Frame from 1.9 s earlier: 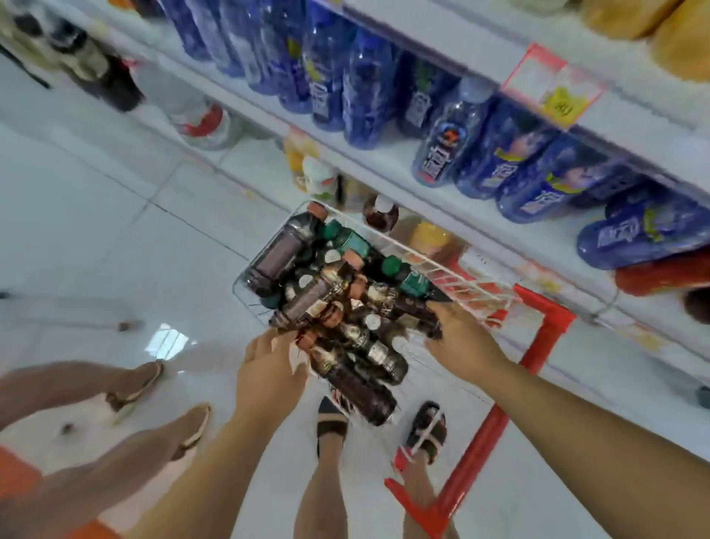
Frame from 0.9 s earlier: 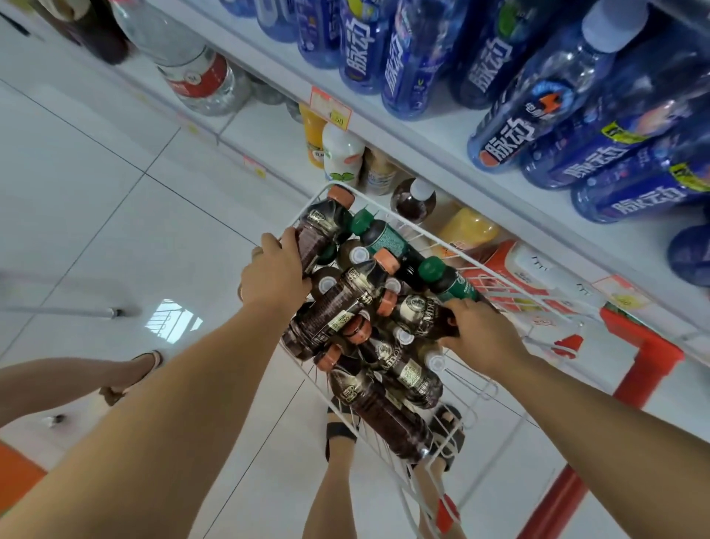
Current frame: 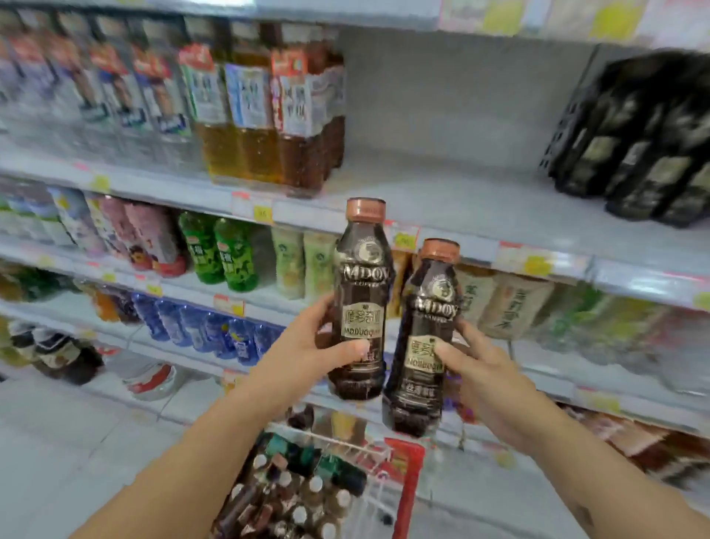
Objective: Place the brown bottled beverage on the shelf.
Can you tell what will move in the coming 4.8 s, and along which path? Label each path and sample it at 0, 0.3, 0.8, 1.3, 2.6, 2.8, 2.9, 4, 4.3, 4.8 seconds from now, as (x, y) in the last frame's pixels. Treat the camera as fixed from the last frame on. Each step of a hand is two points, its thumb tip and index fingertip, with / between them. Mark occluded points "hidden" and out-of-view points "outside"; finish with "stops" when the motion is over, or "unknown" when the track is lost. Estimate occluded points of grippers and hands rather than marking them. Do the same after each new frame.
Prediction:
brown coffee bottle: (361, 300) (541, 262) (705, 183) (638, 160) (618, 153) (636, 132) stops
brown coffee bottle: (424, 337) (601, 313) outside outside outside outside stops
brown coffee bottle: (247, 496) (247, 496) (247, 496) (247, 496) (247, 496) (247, 496) (247, 496) (247, 496) (247, 496) (258, 484)
brown coffee bottle: hidden hidden hidden hidden hidden hidden hidden outside outside (314, 502)
left hand: (365, 341)/(359, 297) (539, 312)/(522, 242) (663, 219)/outside (631, 197)/(630, 155) (619, 186)/(604, 148) (639, 202)/(649, 162) (623, 234)/(639, 212) outside outside/(213, 531) (251, 510)/(245, 472)
right hand: (433, 350)/(425, 318) (558, 318)/(563, 287) outside outside (699, 223)/outside outside (667, 255)/(677, 226) outside outside (303, 517)/(322, 489)

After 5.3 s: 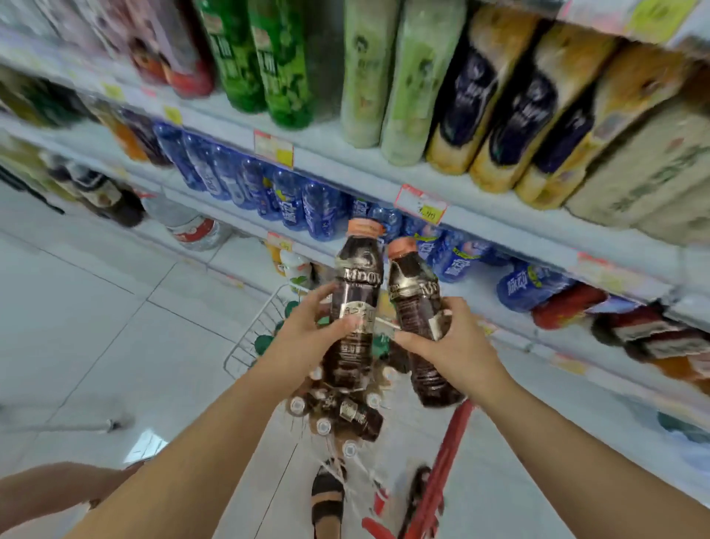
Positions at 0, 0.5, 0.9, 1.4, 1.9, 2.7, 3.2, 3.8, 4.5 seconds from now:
brown coffee bottle: (355, 306) outside hidden hidden outside outside outside outside outside
brown coffee bottle: (422, 322) outside hidden hidden outside outside outside hidden hidden
left hand: (363, 314)/(345, 279) outside unknown
right hand: (394, 330)/(428, 300) outside unknown

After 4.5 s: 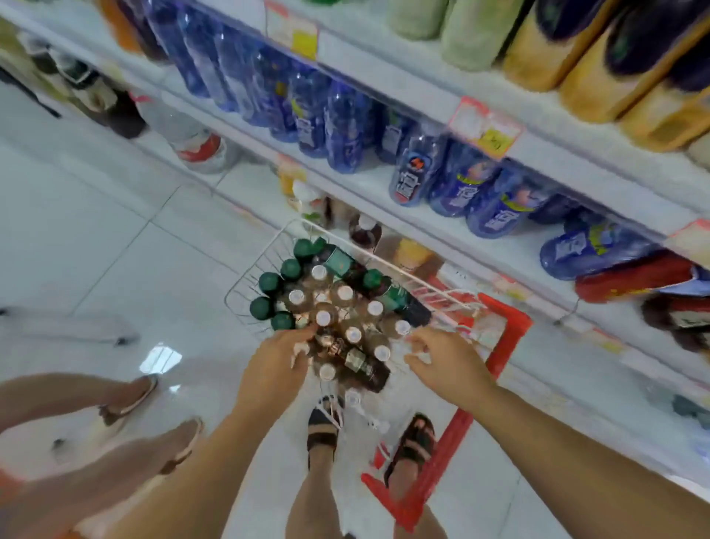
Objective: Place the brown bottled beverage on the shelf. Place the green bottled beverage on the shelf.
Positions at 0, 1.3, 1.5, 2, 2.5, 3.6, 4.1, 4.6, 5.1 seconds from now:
brown coffee bottle: (354, 359) (507, 297) outside hidden hidden hidden hidden hidden hidden
left hand: (301, 349)/(311, 330) (445, 255)/(445, 232) outside unknown
right hand: (405, 352)/(402, 339) (481, 322)/(508, 305) outside unknown

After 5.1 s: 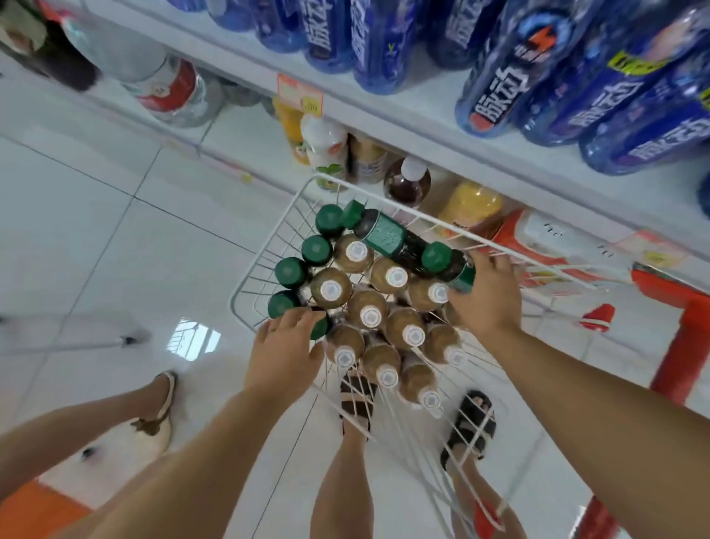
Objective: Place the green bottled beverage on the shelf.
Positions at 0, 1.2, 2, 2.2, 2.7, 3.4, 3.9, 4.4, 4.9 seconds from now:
green-capped Starbucks coffee bottle: (385, 236) (706, 167) hidden hidden hidden hidden hidden hidden hidden
green-capped Starbucks coffee bottle: (460, 270) outside hidden hidden hidden hidden hidden hidden hidden
left hand: (320, 336)/(320, 303) outside unknown
right hand: (448, 288)/(471, 249) outside unknown

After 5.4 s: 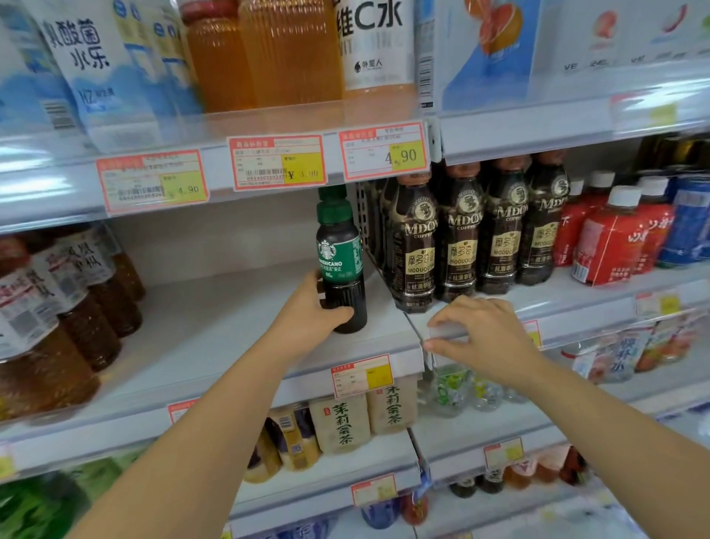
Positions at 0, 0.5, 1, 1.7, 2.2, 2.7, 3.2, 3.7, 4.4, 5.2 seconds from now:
green-capped Starbucks coffee bottle: (341, 267) (341, 259) (345, 247) (343, 235) (331, 235) stops
left hand: (354, 308)/(334, 268) (352, 300)/(333, 269) (353, 283)/(335, 256) (348, 276)/(320, 242) outside outside outside outside outside outside
right hand: (418, 341)/(426, 323) (426, 338)/(432, 318) (425, 335)/(435, 319) (426, 335)/(431, 313) outside outside outside outside outside outside

